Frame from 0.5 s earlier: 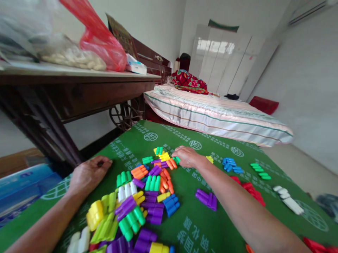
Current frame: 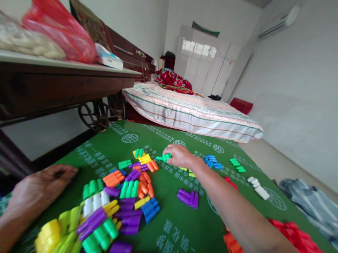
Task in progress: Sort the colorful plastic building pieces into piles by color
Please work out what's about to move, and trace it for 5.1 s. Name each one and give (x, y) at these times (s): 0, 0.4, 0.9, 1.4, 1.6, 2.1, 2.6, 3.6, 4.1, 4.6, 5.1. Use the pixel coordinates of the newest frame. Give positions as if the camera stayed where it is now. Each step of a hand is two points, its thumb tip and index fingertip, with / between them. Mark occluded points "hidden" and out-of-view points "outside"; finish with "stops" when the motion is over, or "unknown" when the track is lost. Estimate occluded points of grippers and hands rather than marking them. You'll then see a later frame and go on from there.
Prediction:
small green building piece: (167, 155) (224, 160) (225, 163) (225, 163) (225, 163) hidden hidden hidden hidden hidden hidden
small green building piece: (158, 156) (158, 156) (158, 156) (159, 154) (161, 152) (222, 162) (222, 163) hidden hidden hidden hidden
green two-prong building piece: (165, 159) (165, 159) (165, 159) (165, 159) (165, 159) (165, 159) (165, 159) (199, 154) (232, 163) hidden hidden
right hand: (171, 160)/(166, 157) (226, 161)/(225, 158) (196, 152)/(193, 147) (162, 152)/(163, 151) (164, 153)/(166, 150) (229, 163)/(221, 159) (230, 165)/(222, 164) (206, 157)/(198, 151) (242, 176)/(229, 169) (183, 163)/(180, 161) (139, 158)/(137, 157)

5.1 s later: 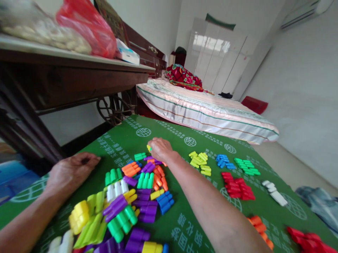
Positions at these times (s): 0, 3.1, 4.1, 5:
green two-prong building piece: (140, 156) (140, 156) hidden (240, 160)
right hand: (153, 151)/(150, 149) (244, 161)/(240, 159) (143, 156)/(133, 157) (247, 161)/(235, 157)

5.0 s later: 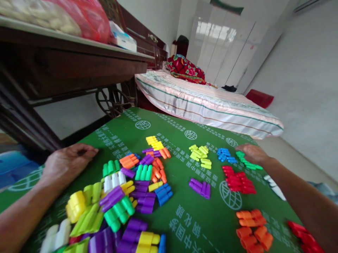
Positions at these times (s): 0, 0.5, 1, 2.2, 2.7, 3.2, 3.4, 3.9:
green three-prong building piece: (144, 172) (144, 172) (144, 172) (237, 153) (247, 158) (249, 157) (249, 157) hidden
right hand: (248, 155)/(235, 151) (250, 155)/(236, 150) (230, 154)/(223, 152) (236, 158)/(235, 153) (248, 161)/(248, 159) (250, 160)/(251, 161) (245, 163)/(243, 163) outside

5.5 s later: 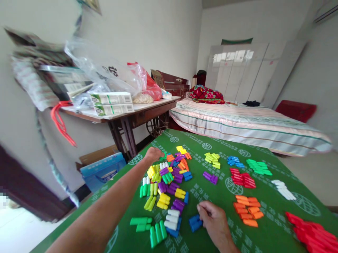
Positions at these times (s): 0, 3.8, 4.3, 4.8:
right hand: (198, 206)/(197, 213) (262, 166)/(258, 161) (208, 217)/(205, 215) (196, 218)/(195, 218)

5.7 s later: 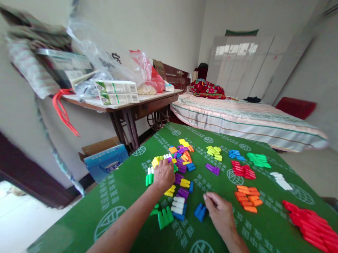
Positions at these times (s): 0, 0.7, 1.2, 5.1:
large green building piece: (175, 168) (193, 190) (195, 193) hidden
left hand: (172, 172)/(172, 168) (193, 198)/(191, 184) (200, 194)/(197, 190) (194, 196)/(197, 195)
right hand: (205, 196)/(203, 201) (199, 203)/(199, 185) (204, 200)/(197, 193) (222, 209)/(214, 204)

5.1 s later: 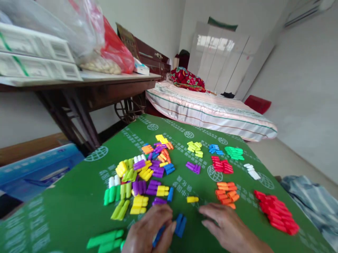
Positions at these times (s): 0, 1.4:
left hand: (173, 223)/(177, 220) outside
right hand: (205, 222)/(197, 216) outside/(135, 240)

